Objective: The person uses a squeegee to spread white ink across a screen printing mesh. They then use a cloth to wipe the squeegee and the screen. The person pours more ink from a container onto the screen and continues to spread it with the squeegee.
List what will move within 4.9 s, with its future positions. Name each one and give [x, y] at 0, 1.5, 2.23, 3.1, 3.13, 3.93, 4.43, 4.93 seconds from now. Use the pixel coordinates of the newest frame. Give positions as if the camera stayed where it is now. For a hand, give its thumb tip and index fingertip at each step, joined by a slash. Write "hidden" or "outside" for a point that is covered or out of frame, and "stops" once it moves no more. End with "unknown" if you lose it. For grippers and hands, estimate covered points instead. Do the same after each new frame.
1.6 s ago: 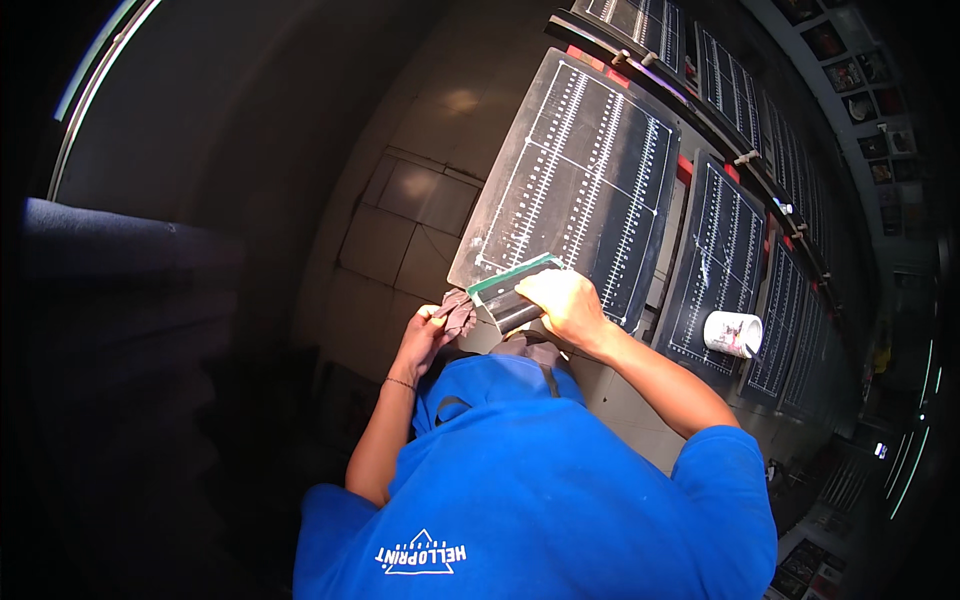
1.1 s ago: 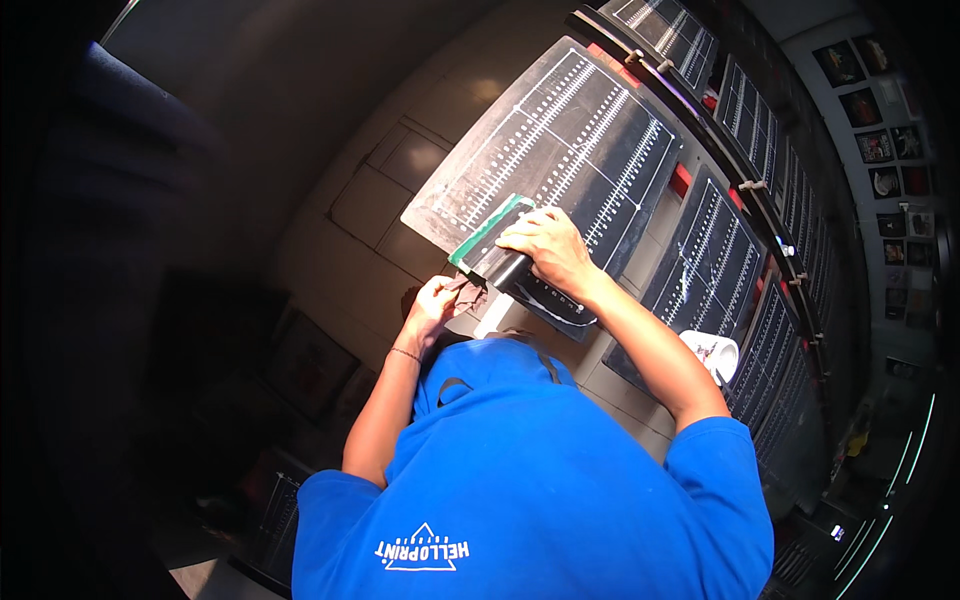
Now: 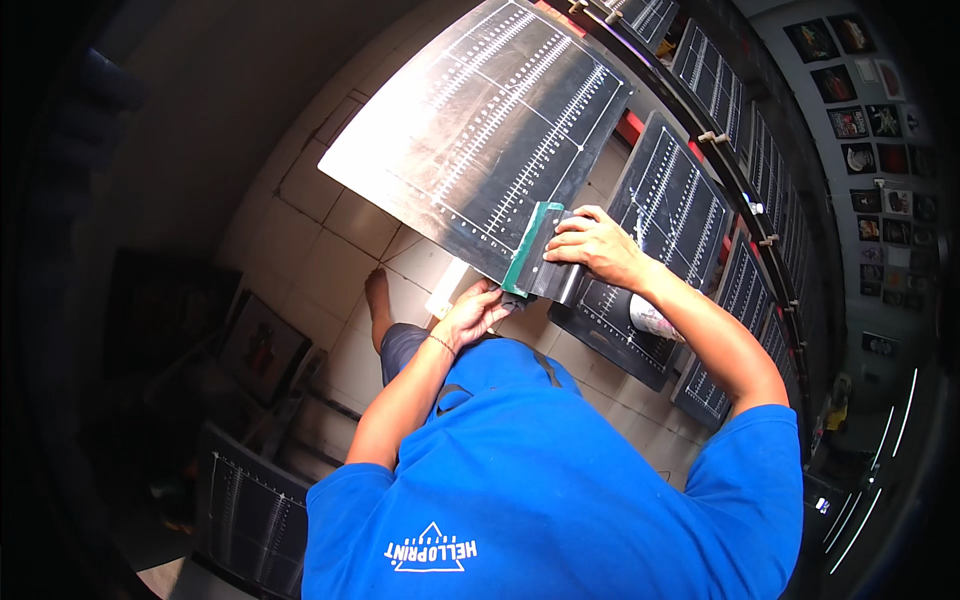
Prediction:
black squeegee with green blade: [546, 255] [624, 165] [561, 263] [497, 267] [502, 252] [480, 299] [517, 276] [596, 303]
gray cloth rag: [506, 301] [474, 301] [452, 292] [463, 312] [471, 304] [460, 293] [453, 285] [327, 193]
left hand: [497, 287]/[507, 278] [466, 293]/[470, 286] [444, 278]/[456, 277] [453, 296]/[455, 290] [458, 299]/[460, 293] [479, 304]/[483, 295] [443, 288]/[443, 283] [317, 202]/[312, 192]
right hand: [574, 259]/[550, 254] [650, 193]/[652, 183] [558, 291]/[565, 292] [524, 282]/[514, 256] [528, 276]/[518, 249] [513, 313]/[498, 291] [548, 277]/[528, 269] [606, 323]/[610, 298]

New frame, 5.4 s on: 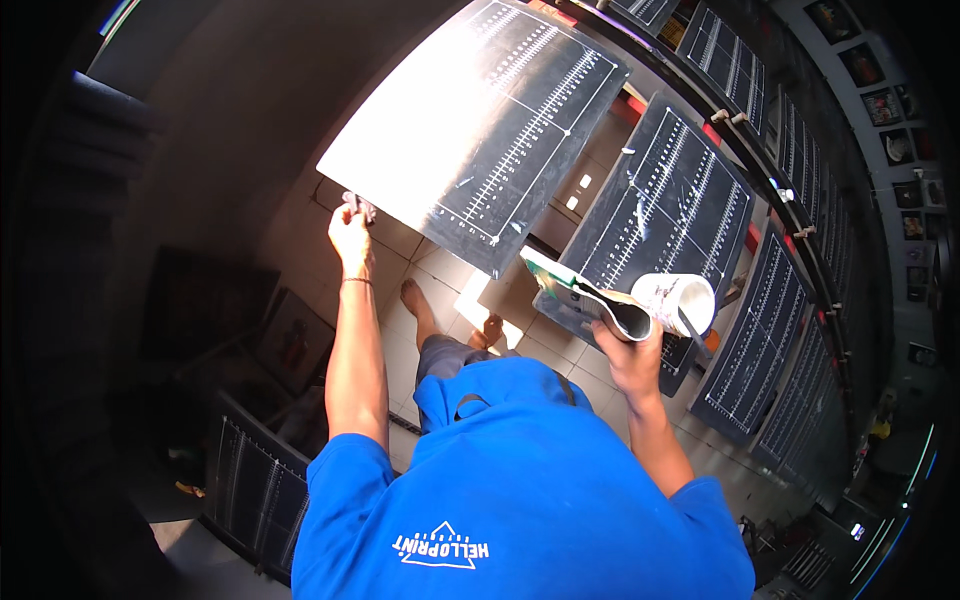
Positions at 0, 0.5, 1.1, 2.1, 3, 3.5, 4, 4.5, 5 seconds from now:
black squeegee with green blade: [585, 297] [600, 294] [651, 298] [596, 51] [457, 211] [486, 115] [403, 225] [402, 101] [331, 194]
gray cloth rag: [360, 207] [448, 260] [488, 272] [271, 161] [332, 123] [310, 170] [280, 247] [305, 229] [300, 250]
left hand: [361, 207]/[359, 202] [453, 273]/[450, 262] [479, 290]/[483, 276] [268, 170]/[269, 165] [328, 122]/[329, 121] [307, 168]/[306, 167] [287, 243]/[291, 246] [303, 224]/[301, 218] [299, 244]/[300, 242]
right hand: [595, 327]/[596, 300] [607, 324]/[609, 298] [644, 326]/[644, 331] [613, 65]/[610, 52] [432, 238]/[462, 216] [483, 135]/[492, 125] [410, 257]/[416, 224] [410, 114]/[411, 102] [332, 215]/[335, 197]

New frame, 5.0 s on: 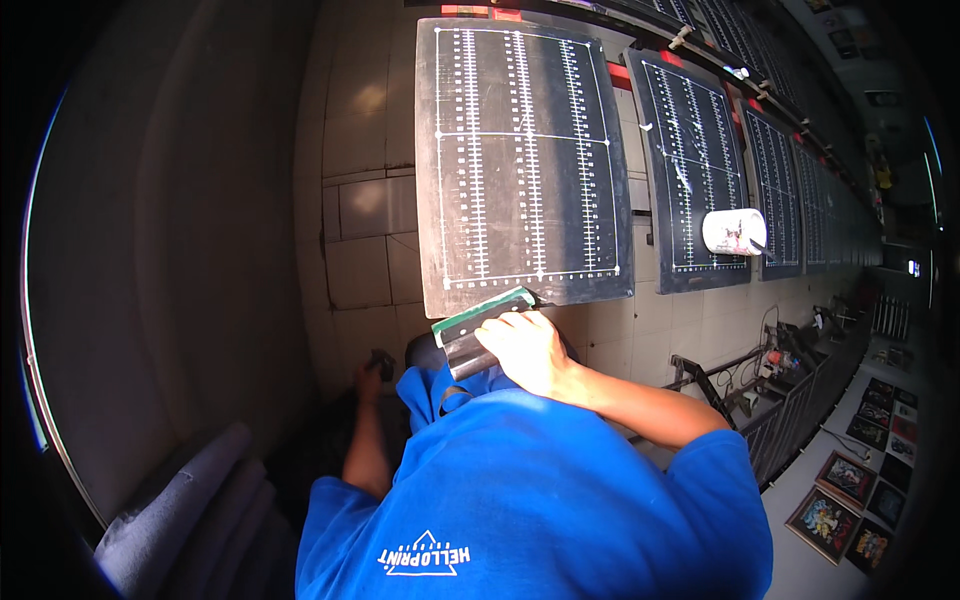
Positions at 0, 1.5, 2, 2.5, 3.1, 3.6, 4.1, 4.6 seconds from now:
black squeegee with green blade: [477, 333] [707, 304] [731, 302] [722, 290] [704, 229] [832, 288] [825, 347] [827, 337]
gray cloth rag: [381, 364] [524, 314] [644, 297] [654, 315] [546, 244] [754, 225] [809, 291] [800, 258]
left hand: [377, 361]/[373, 357] [508, 325]/[510, 320] [633, 303]/[634, 299] [624, 327]/[626, 318] [516, 259]/[514, 252] [715, 228]/[713, 226] [788, 288]/[787, 283] [786, 252]/[786, 247]
right hand: [498, 350]/[485, 333] [713, 323]/[715, 314] [741, 323]/[741, 316] [733, 311]/[733, 305] [721, 251]/[719, 239] [835, 303]/[838, 290] [825, 358]/[824, 353] [828, 347]/[828, 342]

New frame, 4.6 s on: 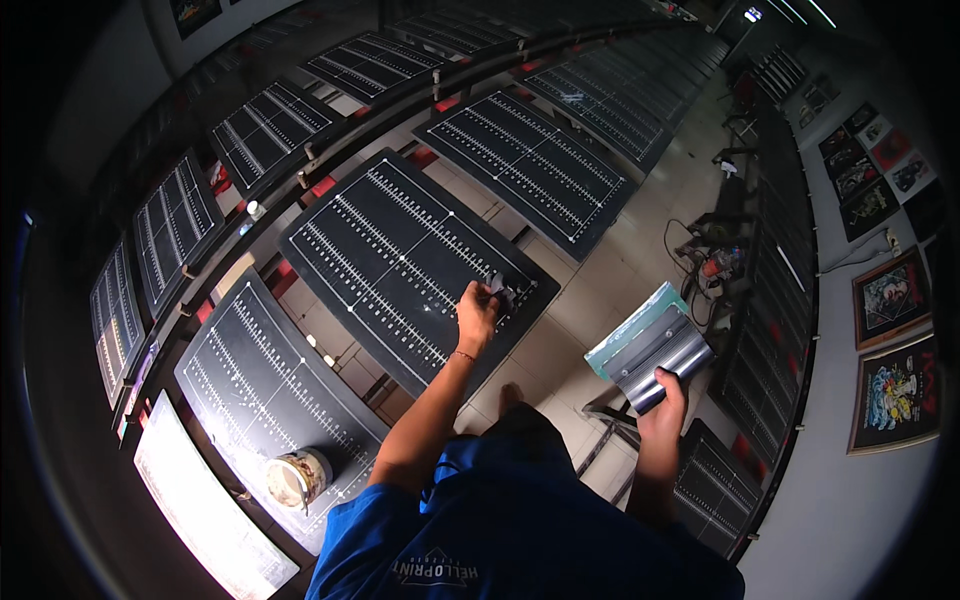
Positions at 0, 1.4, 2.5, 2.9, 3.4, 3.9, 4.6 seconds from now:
black squeegee with green blade: [651, 351] [452, 301] [460, 344] [407, 371] stops
gray cloth rag: [502, 295] hidden [486, 281] stops
white printed ink container: [298, 477] [293, 480] [298, 487] [299, 485] [297, 488] [293, 485] [261, 495]
long dark ink spatula: [305, 496] [296, 494] [297, 500] [298, 497] [232, 515] [239, 503] [248, 414]
left hand: [491, 300]/[485, 294] [333, 456]/[310, 486] [343, 477]/[312, 506] [347, 481]/[311, 507] [353, 485]/[308, 492] [352, 484]/[295, 484] [316, 493]/[273, 493]
right hand: [660, 373]/[665, 347] [463, 297]/[452, 294] [483, 337]/[488, 348] [365, 475]/[333, 448] [287, 459]/[279, 455] [284, 443]/[279, 439] [293, 342]/[292, 343]

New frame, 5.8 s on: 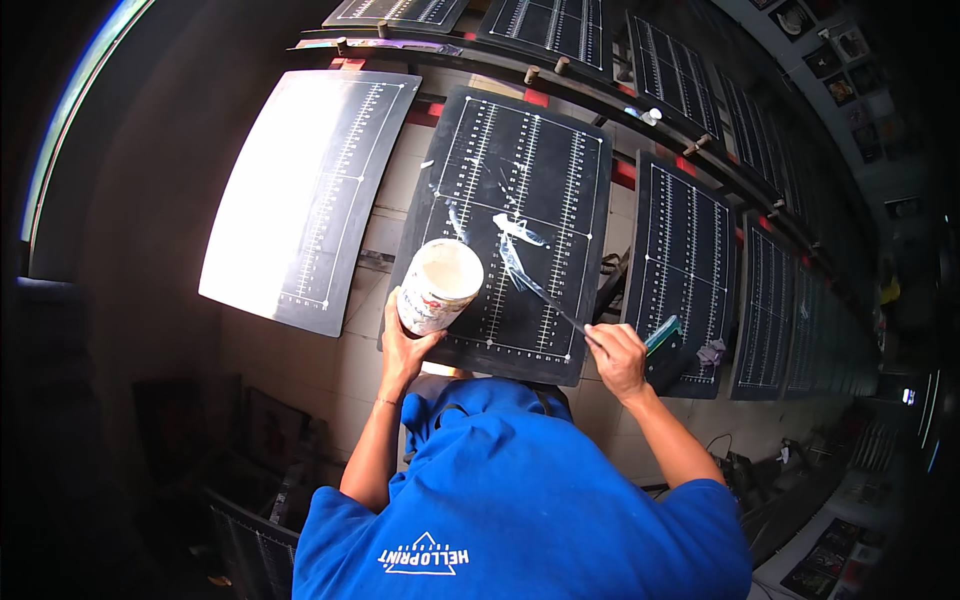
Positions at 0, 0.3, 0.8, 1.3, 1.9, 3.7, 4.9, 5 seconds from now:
white printed ink container: [439, 286] [451, 289] [472, 285] [459, 244] [429, 275] [609, 309] [779, 348] [776, 346]
long dark ink spatula: [552, 303] [543, 274] [546, 282] [556, 202] [573, 185] [717, 292] [795, 357] [791, 356]
left hand: [445, 333]/[401, 288] [449, 332]/[407, 282] [457, 320]/[418, 268] [460, 291]/[411, 245] [439, 328]/[393, 284] [585, 354]/[552, 322] [748, 362]/[754, 324] [743, 360]/[750, 320]
right hand: [591, 339]/[589, 328] [611, 281]/[606, 274] [577, 270]/[568, 278] [622, 208]/[617, 214] [613, 210]/[610, 214] [729, 330]/[727, 319] [802, 361]/[797, 361] [800, 360]/[795, 362]

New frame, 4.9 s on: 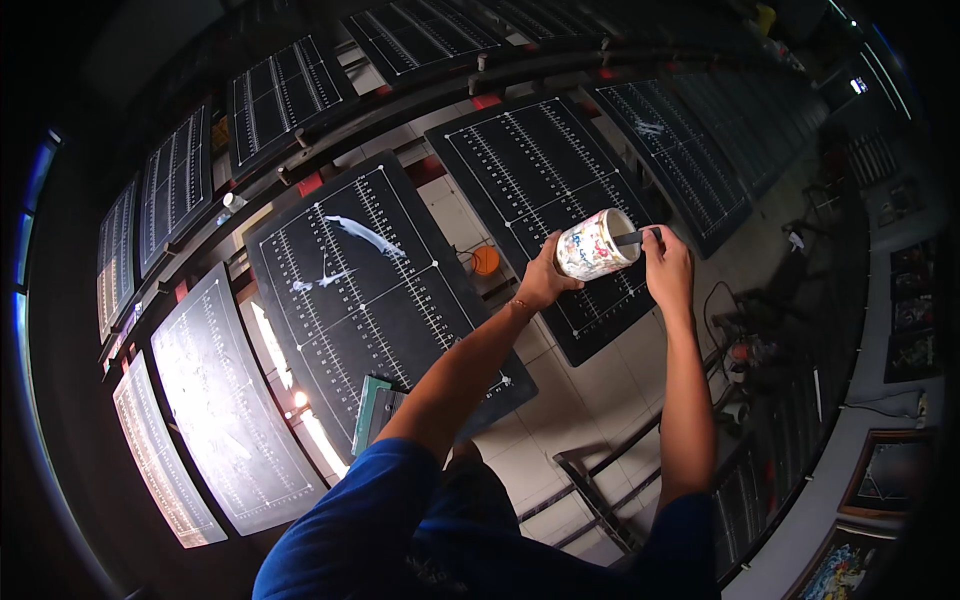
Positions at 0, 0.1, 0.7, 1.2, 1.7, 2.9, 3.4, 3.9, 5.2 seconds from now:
gray cloth rag: [499, 384] [499, 384] [499, 384] [499, 384] hidden [468, 353] [432, 367] [367, 415] [302, 499]
left hand: [582, 288]/[557, 232] [578, 287]/[550, 232] [400, 325]/[393, 310] [388, 358]/[384, 353] [296, 405]/[372, 339] unknown
right hand: [649, 231]/[647, 234] [651, 229]/[649, 233] [617, 271]/[618, 264] [423, 427]/[439, 418] [443, 387]/[447, 312] [496, 335]/[501, 332] [464, 343]/[466, 338] [434, 370]/[439, 350] [382, 452]/[381, 435]

